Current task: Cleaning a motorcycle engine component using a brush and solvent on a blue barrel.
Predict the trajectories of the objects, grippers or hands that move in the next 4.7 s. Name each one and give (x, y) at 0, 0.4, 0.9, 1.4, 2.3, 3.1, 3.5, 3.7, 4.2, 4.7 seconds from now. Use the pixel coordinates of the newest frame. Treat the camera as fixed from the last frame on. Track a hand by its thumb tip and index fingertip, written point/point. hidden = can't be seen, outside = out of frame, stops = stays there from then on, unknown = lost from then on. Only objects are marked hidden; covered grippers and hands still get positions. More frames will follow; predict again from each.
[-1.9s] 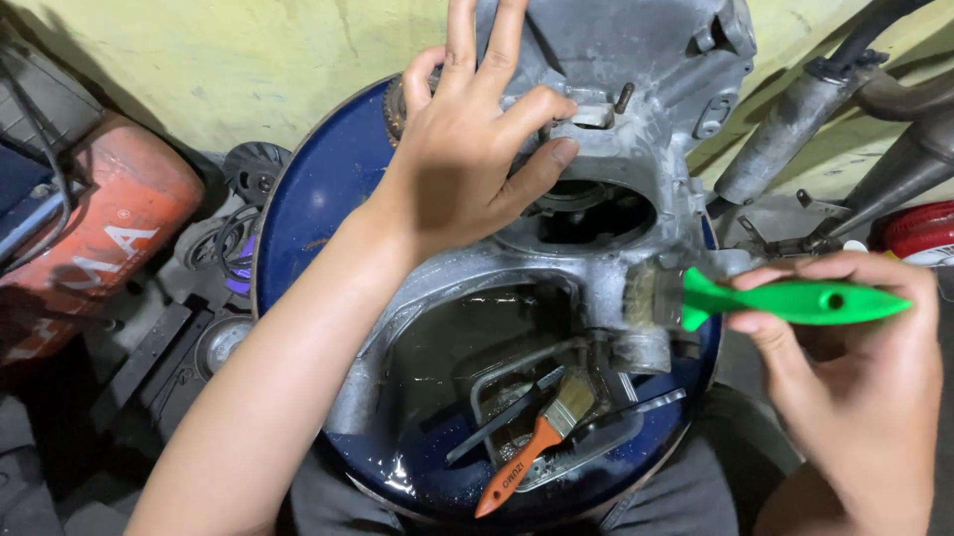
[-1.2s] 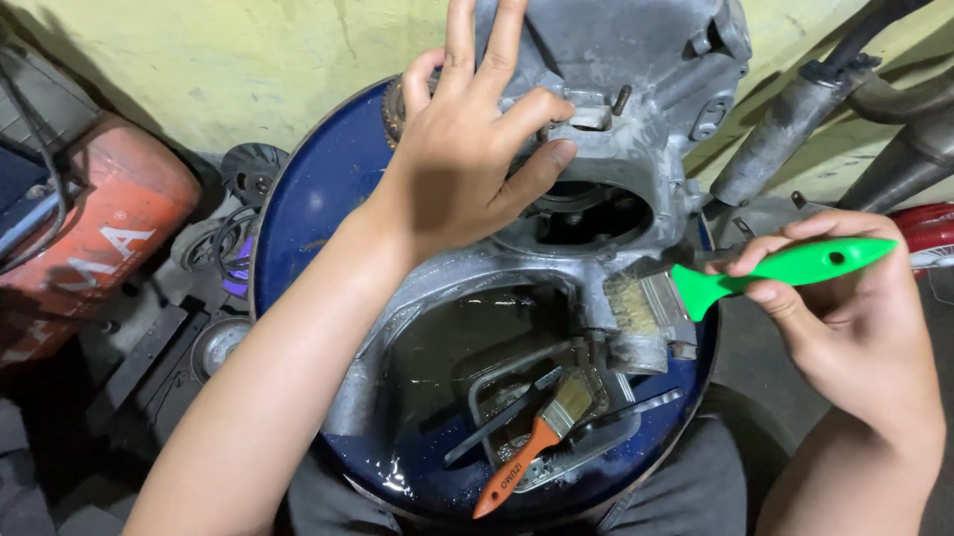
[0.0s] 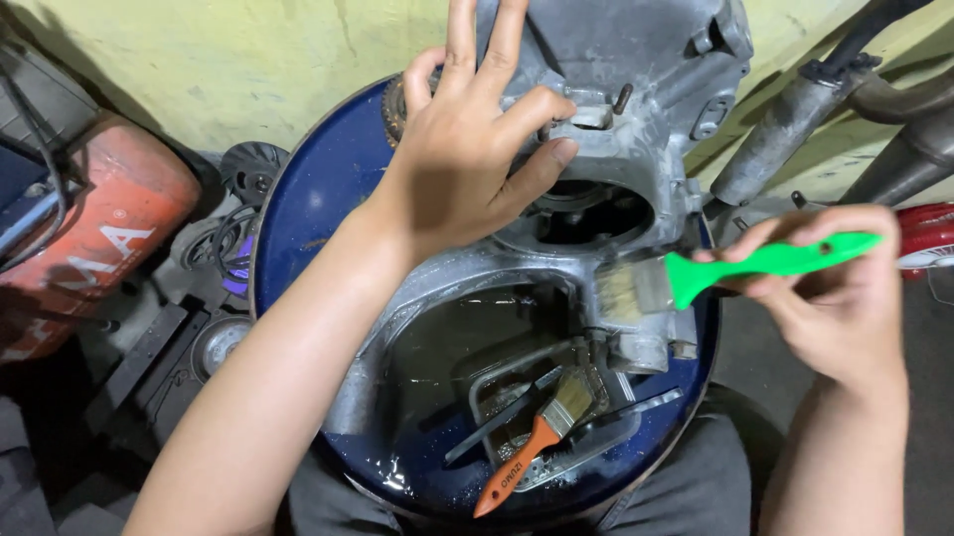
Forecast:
green-handled paintbrush: (730, 268) (719, 268) (661, 293) (596, 309) (510, 340) (779, 291) (758, 260) (738, 271) (771, 264) (753, 260)
right hand: (755, 288)/(807, 244) (741, 273)/(788, 233) (653, 345)/(697, 306) (612, 371)/(610, 342) (496, 388)/(483, 373) (812, 288)/(870, 275) (799, 247)/(843, 223) (757, 271)/(808, 252) (766, 275)/(913, 207) (738, 273)/(853, 229)

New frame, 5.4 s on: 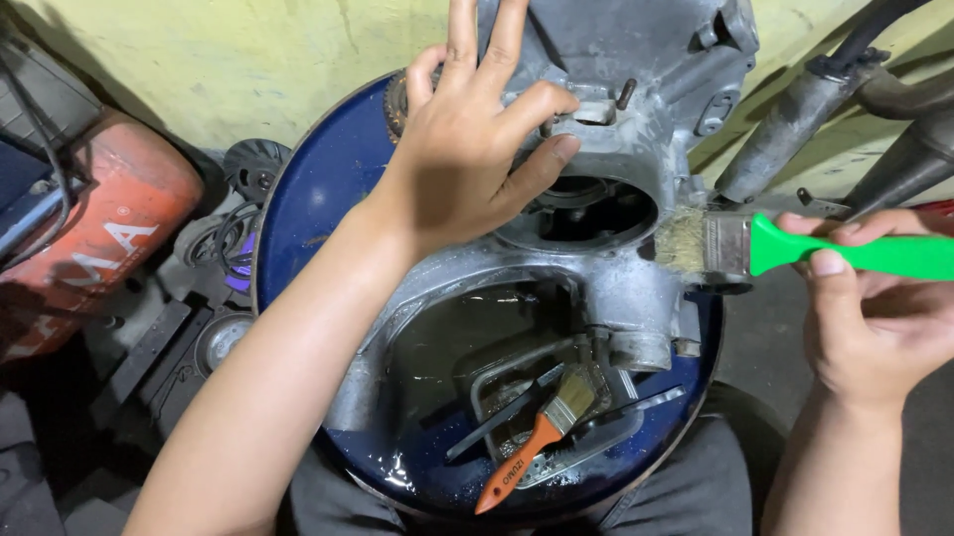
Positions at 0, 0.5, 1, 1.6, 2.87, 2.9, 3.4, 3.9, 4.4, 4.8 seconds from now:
green-handled paintbrush: (808, 250) (769, 255) (756, 286) (736, 308) (759, 288) (757, 290) (762, 292) (748, 326) (762, 318) (762, 295)
right hand: (825, 245)/(845, 246) (766, 259)/(868, 229) (730, 294)/(829, 293) (713, 323)/(746, 320) (742, 296)/(826, 276) (741, 299)/(826, 275) (753, 304)/(813, 235) (747, 349)/(777, 313) (775, 344)/(815, 304) (767, 317)/(832, 280)

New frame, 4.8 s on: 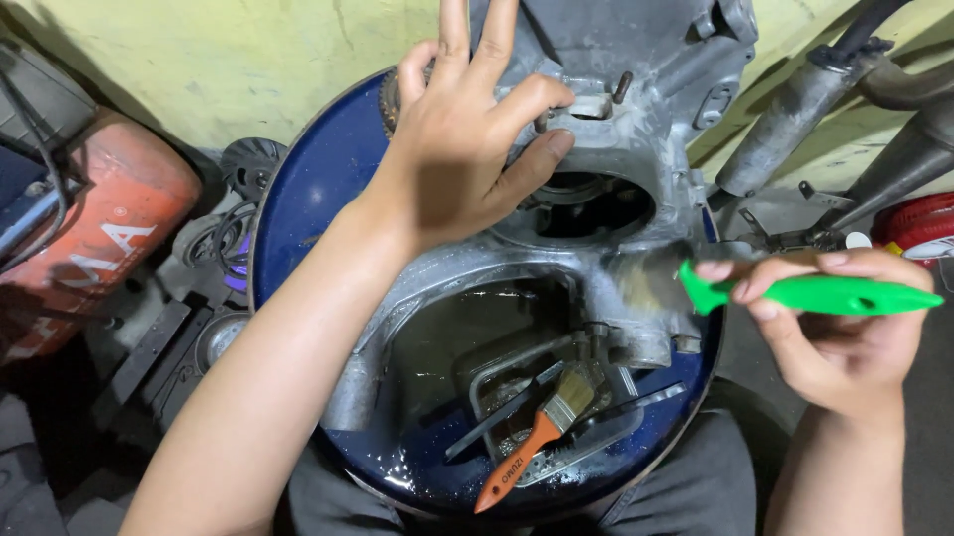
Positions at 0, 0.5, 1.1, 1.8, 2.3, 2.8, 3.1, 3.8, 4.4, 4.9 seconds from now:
green-handled paintbrush: (763, 292) (729, 313) (636, 343) (590, 333) (806, 300) (722, 316) (632, 335) (550, 349) (536, 338) (550, 329)
right hand: (768, 313)/(834, 276) (701, 337)/(749, 337) (611, 361)/(638, 347) (601, 353)/(581, 354) (770, 312)/(842, 312) (689, 346)/(710, 334) (613, 346)/(616, 349) (542, 375)/(540, 386) (537, 391)/(517, 345) (561, 360)/(534, 350)

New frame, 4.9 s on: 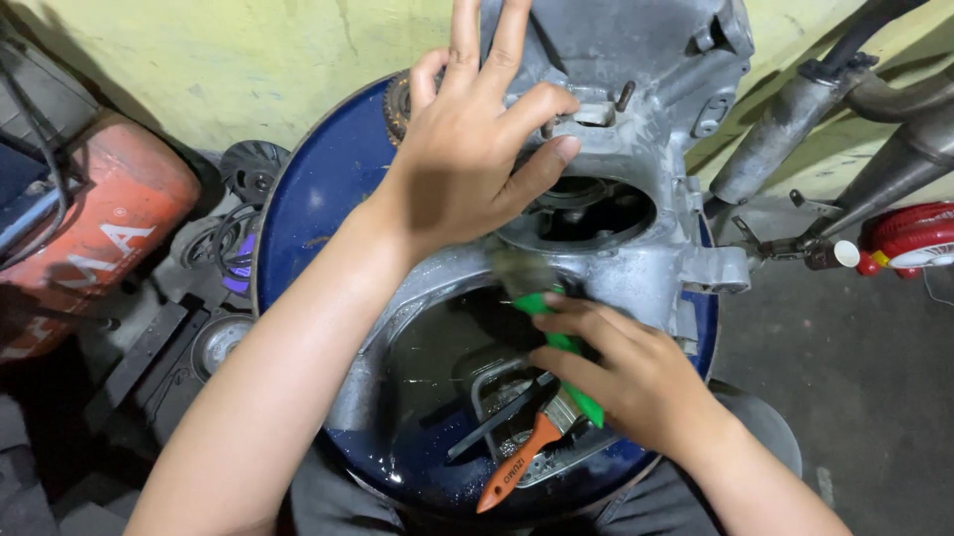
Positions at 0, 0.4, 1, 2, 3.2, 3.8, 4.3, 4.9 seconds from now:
green-handled paintbrush: (552, 331) (532, 333) (515, 305) (491, 302) (533, 347) (796, 260) (818, 266) (781, 287)
right hand: (562, 361)/(536, 351) (555, 366)/(525, 371) (532, 323)/(495, 304) (500, 325)/(473, 295) (541, 361)/(503, 349) (838, 257)/(812, 253) (801, 262)/(884, 201) (768, 285)/(833, 248)

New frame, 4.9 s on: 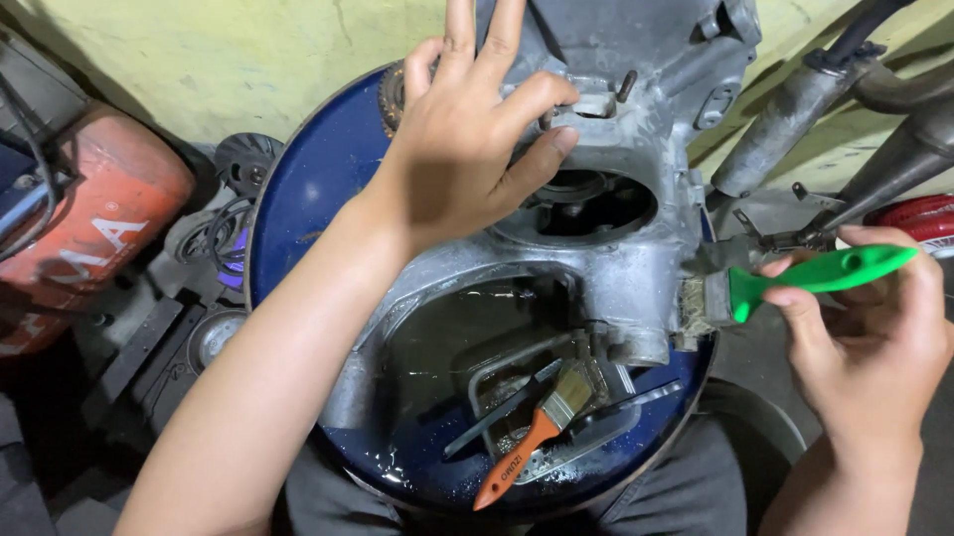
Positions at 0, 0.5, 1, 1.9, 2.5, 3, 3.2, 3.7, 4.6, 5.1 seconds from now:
green-handled paintbrush: (787, 284) (797, 304) (808, 325) (804, 235) (781, 210) (803, 192) (781, 219) (795, 204) (792, 191) (791, 135)
right hand: (774, 282)/(842, 245) (780, 329)/(861, 277) (794, 358)/(853, 311) (795, 239)/(877, 268) (802, 259)/(832, 265) (824, 234)/(838, 210) (802, 234)/(805, 220) (813, 240)/(823, 219) (818, 229)/(828, 207) (813, 162)/(827, 136)

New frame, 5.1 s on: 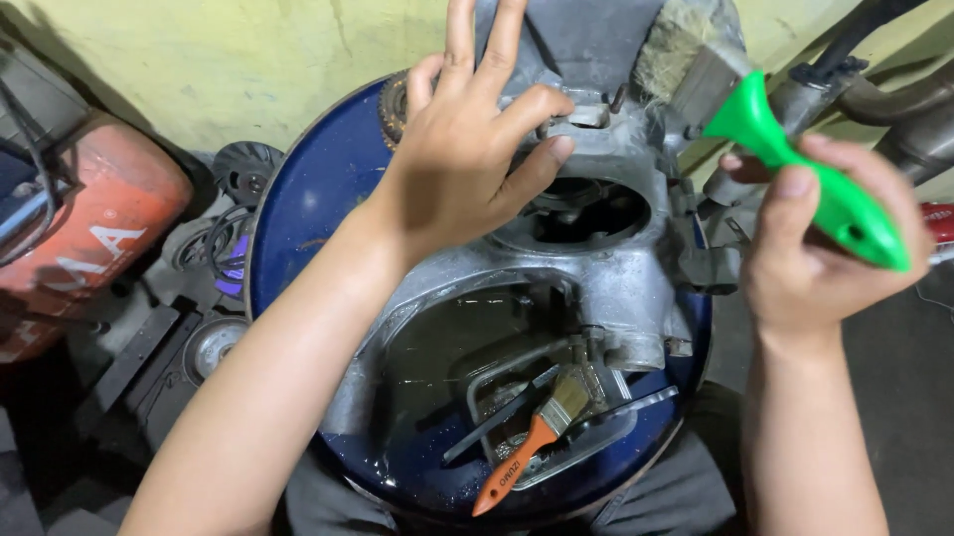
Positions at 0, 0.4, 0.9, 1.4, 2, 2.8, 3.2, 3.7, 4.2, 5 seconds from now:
green-handled paintbrush: (775, 144) (780, 159) (809, 158) (798, 155) (792, 168) (806, 184) (809, 175) (820, 198) (804, 187) (821, 181)
right hand: (796, 170)/(809, 146) (795, 150)/(808, 155) (834, 177)/(892, 193) (821, 182)/(882, 175) (818, 190)/(876, 188) (826, 185)/(893, 176) (802, 187)/(888, 170) (842, 204)/(915, 179) (804, 186)/(824, 168) (847, 184)/(849, 169)

